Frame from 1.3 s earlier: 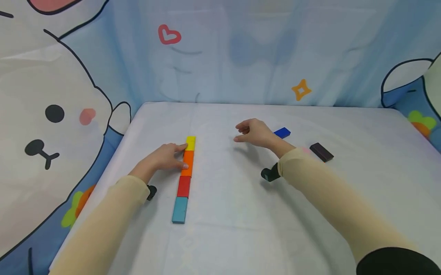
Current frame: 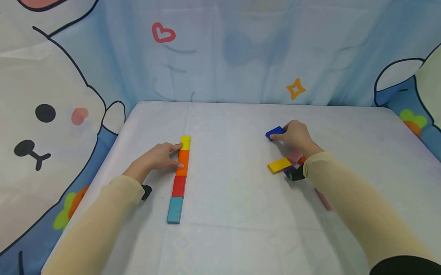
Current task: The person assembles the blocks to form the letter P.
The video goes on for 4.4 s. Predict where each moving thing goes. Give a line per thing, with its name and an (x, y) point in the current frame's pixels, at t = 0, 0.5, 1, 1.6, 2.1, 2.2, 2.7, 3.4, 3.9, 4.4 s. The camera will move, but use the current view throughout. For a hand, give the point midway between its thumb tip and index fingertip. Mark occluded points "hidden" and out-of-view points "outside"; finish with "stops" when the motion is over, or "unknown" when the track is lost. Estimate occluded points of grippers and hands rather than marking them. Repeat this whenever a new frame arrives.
dark blue block: (276, 133) (275, 133) (264, 137) (252, 137) (246, 137) (243, 137) (225, 136) (210, 133) (203, 131) (197, 130)
right hand: (289, 134) (287, 133) (276, 135) (265, 136) (259, 136) (256, 135) (240, 134) (224, 131) (217, 129) (211, 128)

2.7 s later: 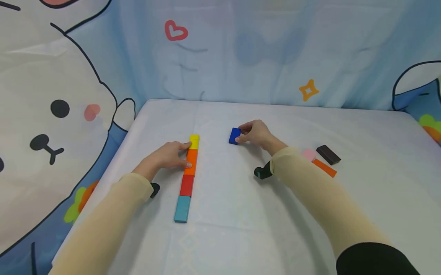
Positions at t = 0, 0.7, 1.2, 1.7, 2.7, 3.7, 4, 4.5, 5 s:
dark blue block: (235, 136) (219, 133) (212, 131) (206, 129) (199, 128) stops
right hand: (249, 134) (234, 131) (226, 129) (220, 127) (213, 126) (210, 127) stops

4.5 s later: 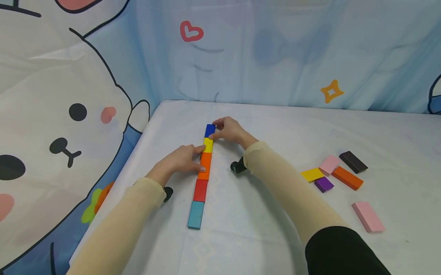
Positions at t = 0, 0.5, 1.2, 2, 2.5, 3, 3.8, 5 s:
right hand: (224, 131) (224, 131) (224, 131) (227, 130) (250, 130) (292, 132) (332, 152) (343, 160)

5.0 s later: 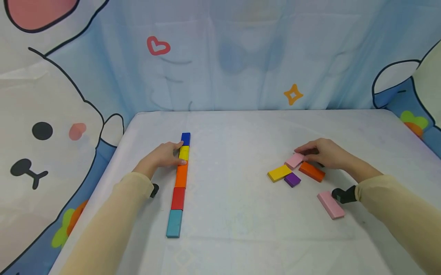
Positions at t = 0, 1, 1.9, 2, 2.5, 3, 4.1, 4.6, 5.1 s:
small pink block: (295, 160) (265, 151) (234, 145) (231, 145) (218, 142) (210, 139) (199, 136) stops
right hand: (308, 154) (282, 147) (253, 143) (250, 143) (237, 139) (229, 136) (218, 133) stops

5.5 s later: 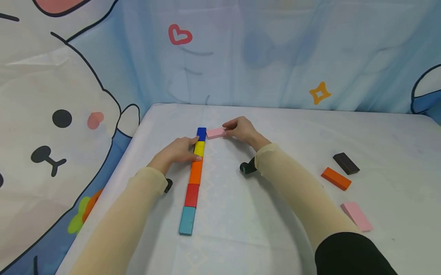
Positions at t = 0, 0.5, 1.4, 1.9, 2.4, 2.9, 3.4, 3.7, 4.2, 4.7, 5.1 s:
dark brown block: (346, 163) (346, 163) (346, 163) (346, 163) (346, 163) (348, 165) (350, 164) (350, 164) (348, 160) (331, 155) (309, 152)
right hand: (236, 130) (247, 133) (279, 140) (314, 146) (356, 153) (364, 165) (365, 168) (370, 167) (367, 161) (349, 154) (327, 151)

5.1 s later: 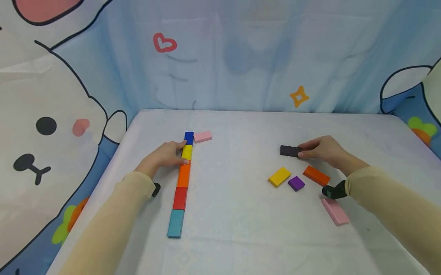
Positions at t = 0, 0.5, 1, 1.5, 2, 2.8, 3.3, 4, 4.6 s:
dark brown block: (291, 151) (269, 149) (255, 146) (243, 143) (235, 140) (225, 137) (223, 136) stops
right hand: (308, 150) (287, 148) (274, 146) (262, 143) (254, 140) (244, 137) (242, 136) stops

